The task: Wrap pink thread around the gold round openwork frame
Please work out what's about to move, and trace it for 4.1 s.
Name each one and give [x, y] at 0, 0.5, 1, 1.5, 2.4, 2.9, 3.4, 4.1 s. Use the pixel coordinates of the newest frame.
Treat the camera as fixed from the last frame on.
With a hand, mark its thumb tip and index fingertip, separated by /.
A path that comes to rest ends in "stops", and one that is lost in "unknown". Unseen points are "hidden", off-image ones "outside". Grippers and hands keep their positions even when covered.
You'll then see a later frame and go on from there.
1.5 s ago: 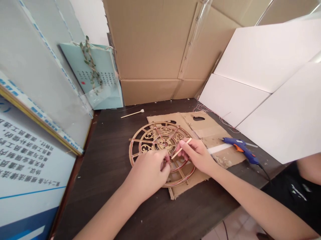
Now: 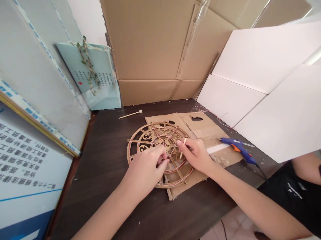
left hand: [161, 161]/[162, 164] [163, 162]/[163, 165] [163, 162]/[163, 166] [165, 163]/[170, 167] [164, 163]/[170, 168] stops
right hand: [177, 142]/[185, 154] [177, 141]/[182, 155] [178, 140]/[183, 155] [175, 142]/[177, 155] [174, 146]/[177, 158] [174, 145]/[176, 157] [175, 143]/[176, 155] [176, 142]/[176, 154]

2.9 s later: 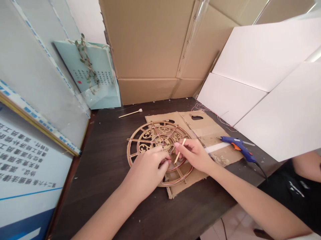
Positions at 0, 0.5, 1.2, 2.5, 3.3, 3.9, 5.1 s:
small wooden stick with pink thread: [180, 151] [180, 150] [181, 149] [182, 147] [183, 146] [181, 150] [181, 151]
left hand: [164, 161]/[169, 166] [165, 163]/[170, 167] [165, 162]/[169, 167] [161, 154]/[167, 159] [162, 160]/[166, 165] stops
right hand: [174, 144]/[177, 156] [175, 142]/[176, 154] [177, 140]/[177, 152] [178, 139]/[178, 152] [179, 137]/[178, 149] [175, 145]/[181, 158] [176, 144]/[177, 156]

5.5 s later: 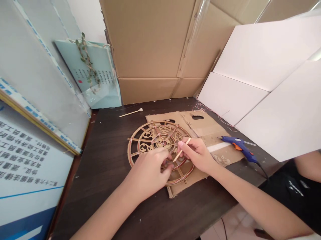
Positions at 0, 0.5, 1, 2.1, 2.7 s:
left hand: [167, 165]/[171, 165] [162, 160]/[167, 165] [157, 145]/[160, 149] [160, 146]/[163, 153] [168, 162]/[159, 182]
right hand: [177, 142]/[179, 155] [179, 139]/[179, 151] [176, 142]/[177, 152] [179, 145]/[186, 159] [175, 151]/[186, 158]

